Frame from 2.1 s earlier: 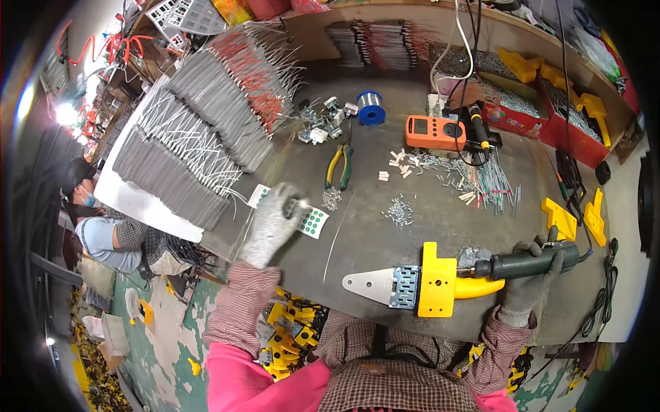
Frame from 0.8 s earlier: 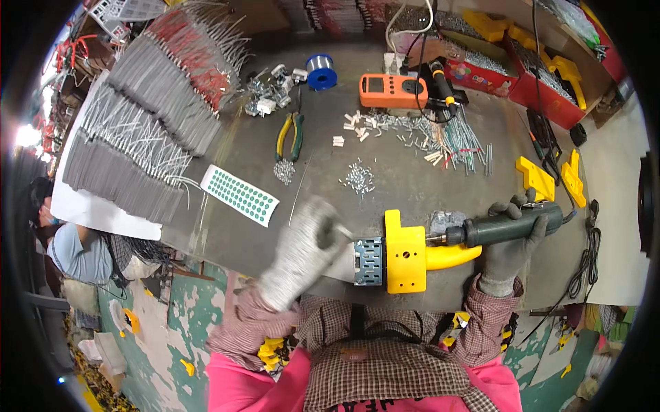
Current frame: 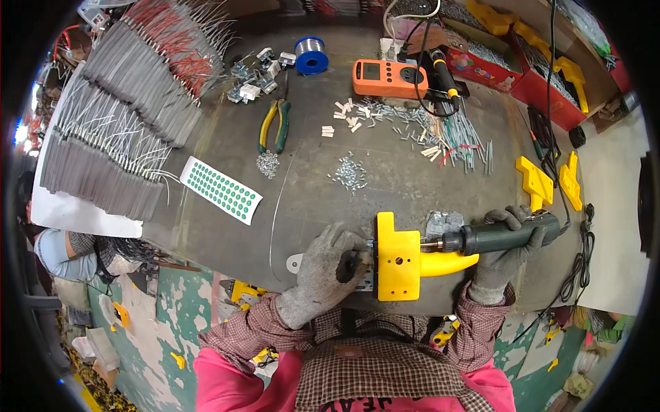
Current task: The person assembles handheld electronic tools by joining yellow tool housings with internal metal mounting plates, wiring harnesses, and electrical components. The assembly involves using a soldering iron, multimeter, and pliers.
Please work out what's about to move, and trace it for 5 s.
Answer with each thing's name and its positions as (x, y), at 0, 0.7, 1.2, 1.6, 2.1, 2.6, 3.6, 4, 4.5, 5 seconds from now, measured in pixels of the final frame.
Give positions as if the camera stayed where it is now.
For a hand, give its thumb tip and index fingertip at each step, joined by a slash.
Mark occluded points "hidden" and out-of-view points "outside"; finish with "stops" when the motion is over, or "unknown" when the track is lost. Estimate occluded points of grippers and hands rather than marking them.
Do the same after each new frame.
yellow tool housing with metal plate: (396, 261) (395, 260) (395, 261) (395, 261) (393, 260) (397, 261) (399, 244) (385, 270) (385, 276) (392, 268)
dark green electric screwdriver: (500, 235) (500, 237) (515, 245) (502, 267) (494, 271) (494, 274) (557, 223) (557, 230) (558, 247) (558, 247)
left hand: (360, 256)/(360, 246) (365, 259)/(366, 243) (269, 183)/(266, 172) (285, 198)/(276, 191) (357, 288)/(355, 280) (356, 289)/(357, 280) (353, 269)/(349, 231) (354, 275)/(357, 228) (367, 303)/(379, 251) (372, 299)/(380, 245)
right hand: (542, 232)/(531, 214) (543, 231)/(530, 212) (550, 247)/(546, 217) (540, 268)/(536, 240) (538, 272)/(532, 249) (533, 270)/(525, 252) (548, 240)/(555, 225) (556, 223)/(556, 209) (480, 116)/(480, 112) (455, 150)/(459, 136)

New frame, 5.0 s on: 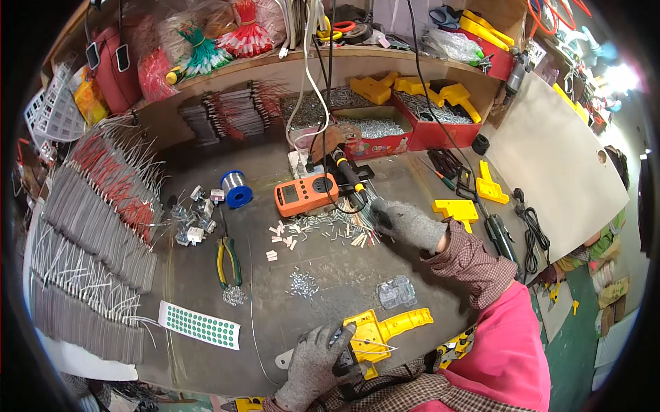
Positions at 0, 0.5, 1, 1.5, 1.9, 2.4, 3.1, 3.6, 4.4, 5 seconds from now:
yellow tool housing with metal plate: (367, 339) (369, 338) (367, 333) (362, 342) (363, 342) (364, 341) (365, 342) (365, 342) (365, 343) (386, 341)
red and green wires: hidden (376, 263) (377, 256) (386, 293) (380, 297) (393, 304) (389, 300) (388, 300) (373, 307) (375, 326)
left hand: (365, 368)/(350, 327) (368, 365)/(351, 326) (372, 357)/(376, 326) (324, 347)/(319, 322) (333, 341)/(327, 319) (338, 339)/(335, 322) (342, 339)/(342, 322) (343, 337)/(344, 323) (354, 351)/(341, 320) (383, 365)/(371, 327)
right hand: (378, 226)/(377, 212) (392, 214)/(386, 207) (391, 268)/(383, 256) (374, 314)/(367, 305) (381, 322)/(364, 314) (382, 313)/(370, 309) (391, 320)/(371, 308) (388, 322)/(372, 310) (380, 320)/(368, 311) (382, 347)/(378, 320)

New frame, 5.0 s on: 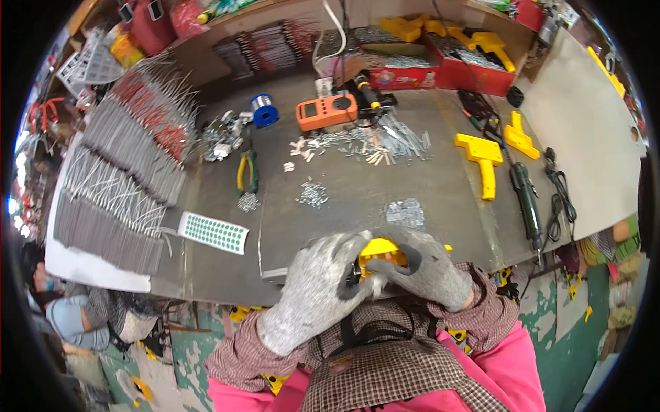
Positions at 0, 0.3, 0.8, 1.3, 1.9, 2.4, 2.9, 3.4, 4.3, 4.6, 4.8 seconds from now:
yellow tool housing with metal plate: (377, 254) (372, 254) (367, 248) (363, 260) (373, 269) (360, 272) stops
red and green wires: (377, 249) (378, 260) (379, 279) (380, 253) (380, 227) (353, 226) (353, 233) (340, 231) (339, 238) (349, 237) (342, 239)
left hand: (373, 285)/(364, 235) (374, 281)/(363, 240) (369, 268)/(355, 235) (354, 248)/(342, 222) (358, 276)/(369, 258) (337, 241)/(326, 213) (331, 235)/(310, 203) (334, 237)/(315, 203) (316, 242)/(319, 220) (318, 253)/(327, 233) (329, 235)/(318, 240)
right hand: (376, 266)/(377, 235) (373, 267)/(375, 238) (372, 258)/(377, 238) (359, 245)/(369, 225) (373, 246)/(363, 236) (350, 235)/(353, 235) (352, 238)/(353, 237) (349, 236)/(349, 238) (340, 247)/(338, 236) (341, 245)/(341, 235) (341, 250)/(339, 234)

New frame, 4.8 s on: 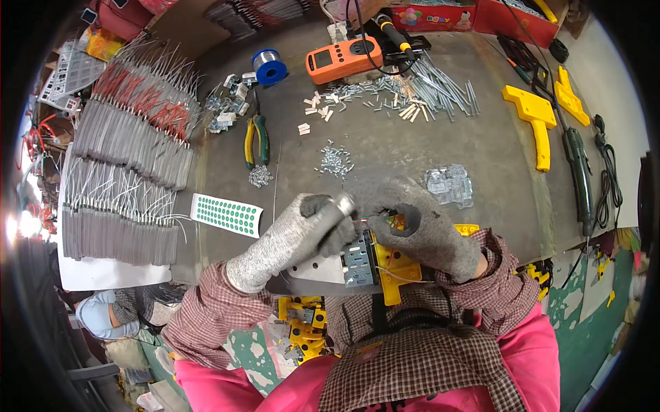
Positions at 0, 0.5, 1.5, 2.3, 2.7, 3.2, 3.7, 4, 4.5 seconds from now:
small white insulating sleeve: hidden hidden hidden hidden hidden (335, 219) (346, 220) (352, 221) (362, 222)
left hand: (356, 217)/(344, 221) (359, 235)/(344, 236) (358, 233)/(349, 234) (354, 192)/(343, 193) (310, 140)/(305, 130) (334, 225)/(336, 211) (347, 233)/(351, 219) (348, 242)/(353, 226) (352, 219)/(351, 221)
right hand: (372, 232)/(369, 211) (378, 234)/(371, 221) (370, 236)/(366, 211) (372, 224)/(367, 207) (376, 228)/(362, 214) (373, 230)/(368, 225) (370, 234)/(365, 225) (376, 240)/(371, 228) (373, 232)/(377, 218)

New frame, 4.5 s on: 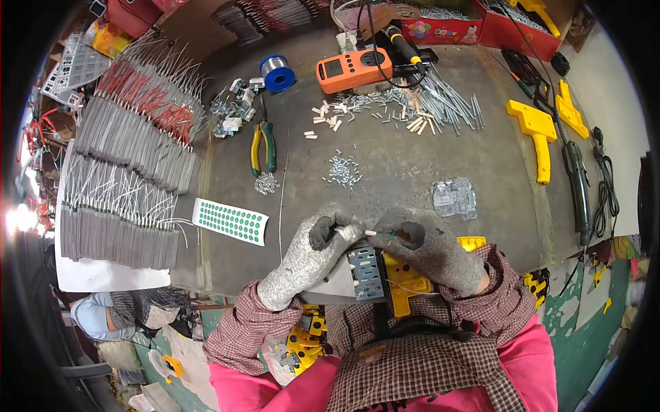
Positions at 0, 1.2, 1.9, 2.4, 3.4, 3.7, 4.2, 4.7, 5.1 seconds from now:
black power cord with plug: (604, 185) (604, 185) (610, 190) (495, 113) (497, 122) stops
small white insulating sleeve: (370, 233) hidden (379, 212) stops
small white insulating sleeve: hidden hidden hidden hidden hidden (370, 189) (385, 188) (382, 187) (379, 186)
left hand: (359, 229)/(357, 231) (419, 126)/(416, 110) (376, 159)/(370, 154) (337, 254)/(336, 244) (380, 180)/(379, 162) (383, 195)/(385, 178) (394, 196)/(393, 159) (387, 199)/(393, 184) (388, 192)/(388, 177)
right hand: (379, 241)/(382, 228) (440, 247)/(433, 229) (615, 198)/(615, 164) (513, 202)/(499, 182) (406, 190)/(397, 181) (402, 199)/(391, 188) (411, 187)/(410, 184) (418, 176)/(411, 176) (411, 193)/(411, 182)

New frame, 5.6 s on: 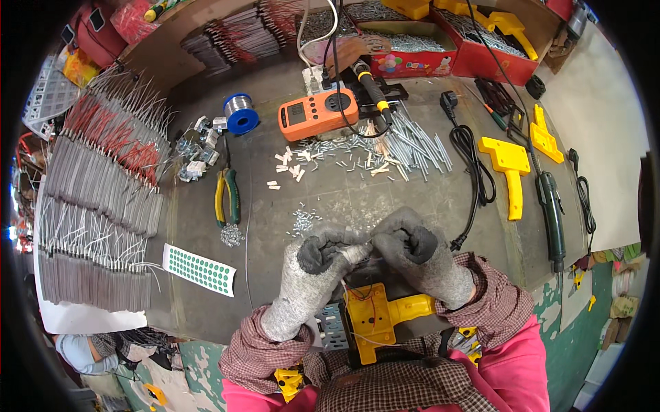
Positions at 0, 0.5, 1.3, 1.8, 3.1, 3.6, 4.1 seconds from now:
small white insulating sleeve: (348, 248) (349, 252) (350, 258) (371, 241) hidden hidden hidden
left hand: (356, 253)/(355, 238) (351, 256)/(354, 241) (360, 268)/(362, 255) (366, 263)/(361, 232) (326, 242)/(319, 228) (335, 245)/(319, 262) (328, 249)/(320, 249)
right hand: (377, 250)/(377, 236) (376, 260)/(360, 228) (387, 272)/(359, 226) (395, 246)/(382, 194) (363, 272)/(353, 254) (353, 269)/(349, 257) (344, 263)/(344, 252)

